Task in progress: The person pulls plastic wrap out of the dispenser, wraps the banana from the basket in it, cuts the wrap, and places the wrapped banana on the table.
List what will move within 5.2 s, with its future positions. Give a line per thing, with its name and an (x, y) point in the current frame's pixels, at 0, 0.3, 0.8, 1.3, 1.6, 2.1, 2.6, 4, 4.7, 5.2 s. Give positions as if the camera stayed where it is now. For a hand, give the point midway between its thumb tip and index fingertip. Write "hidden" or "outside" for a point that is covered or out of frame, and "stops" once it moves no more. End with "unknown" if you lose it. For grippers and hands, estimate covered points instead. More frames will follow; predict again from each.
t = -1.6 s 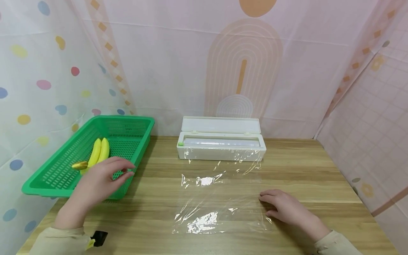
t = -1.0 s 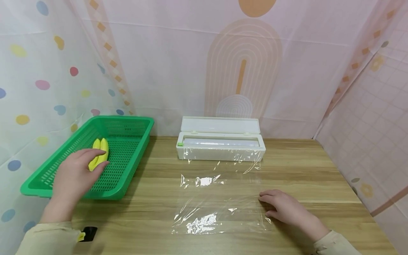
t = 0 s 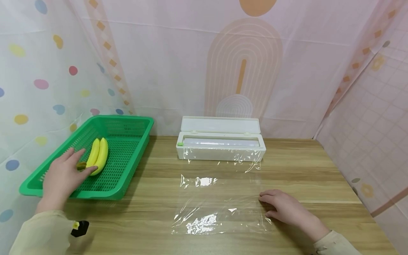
yellow banana bunch: (98, 158) (98, 158) (98, 158) (98, 159) (98, 161) (100, 164) (99, 157) (110, 136) (149, 147) (170, 156)
left hand: (84, 158) (83, 157) (80, 162) (80, 166) (79, 167) (76, 168) (75, 164) (80, 146) (119, 154) (139, 162)

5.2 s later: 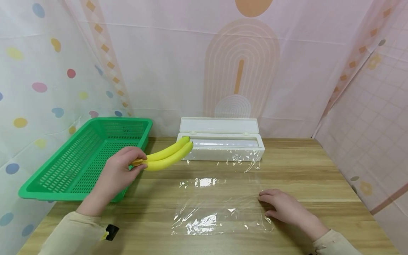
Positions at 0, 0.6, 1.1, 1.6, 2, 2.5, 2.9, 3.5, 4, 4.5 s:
yellow banana bunch: (168, 157) (185, 166) (199, 172) (212, 178) (218, 182) stops
left hand: (138, 163) (155, 169) (171, 173) (184, 177) (190, 180) (194, 181) (195, 181) (195, 180) (196, 178) (196, 174)

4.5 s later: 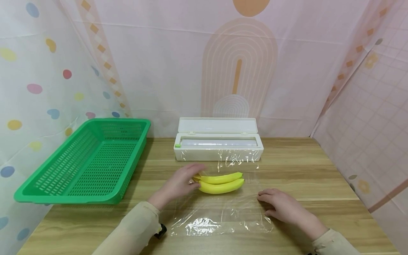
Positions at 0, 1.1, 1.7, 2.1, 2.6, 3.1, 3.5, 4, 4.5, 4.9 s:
left hand: (195, 175) (169, 182) (162, 206) (165, 226) (165, 234) (165, 235) (165, 235) (165, 234) (165, 230) (166, 234)
right hand: (251, 204) (257, 203) (262, 212) (264, 220) (265, 227) (264, 230) (262, 231) (261, 230) (260, 226) (260, 226)

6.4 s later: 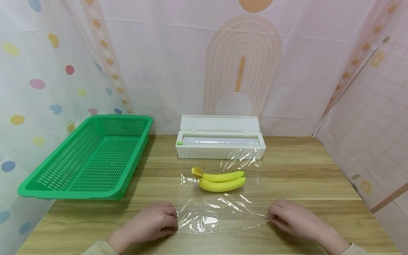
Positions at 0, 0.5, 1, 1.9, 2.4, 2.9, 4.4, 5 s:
clear plastic wrap sheet: (221, 196) (222, 195) (222, 194) (221, 186) (221, 181) (221, 177) (220, 174) (220, 174)
left hand: (167, 229) (168, 228) (167, 223) (166, 198) (166, 189) (166, 183) (168, 171) (168, 170)
right hand: (262, 219) (262, 216) (259, 213) (260, 196) (260, 190) (260, 182) (252, 166) (247, 166)

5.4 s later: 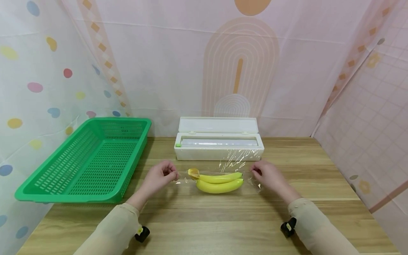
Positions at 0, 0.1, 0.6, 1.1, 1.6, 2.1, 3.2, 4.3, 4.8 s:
left hand: (168, 173) (168, 173) (168, 174) (163, 168) (183, 174) (189, 178) (189, 175) (187, 171) (188, 166)
right hand: (242, 171) (242, 172) (242, 173) (243, 172) (244, 172) (243, 173) (238, 171) (229, 179) (229, 173)

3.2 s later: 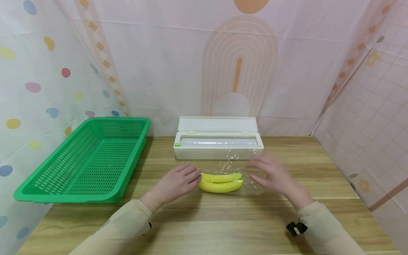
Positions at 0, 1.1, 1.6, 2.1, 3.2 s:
left hand: (189, 175) (187, 170) (188, 165) (188, 159) unknown
right hand: (238, 170) (229, 178) (228, 172) (228, 166) unknown

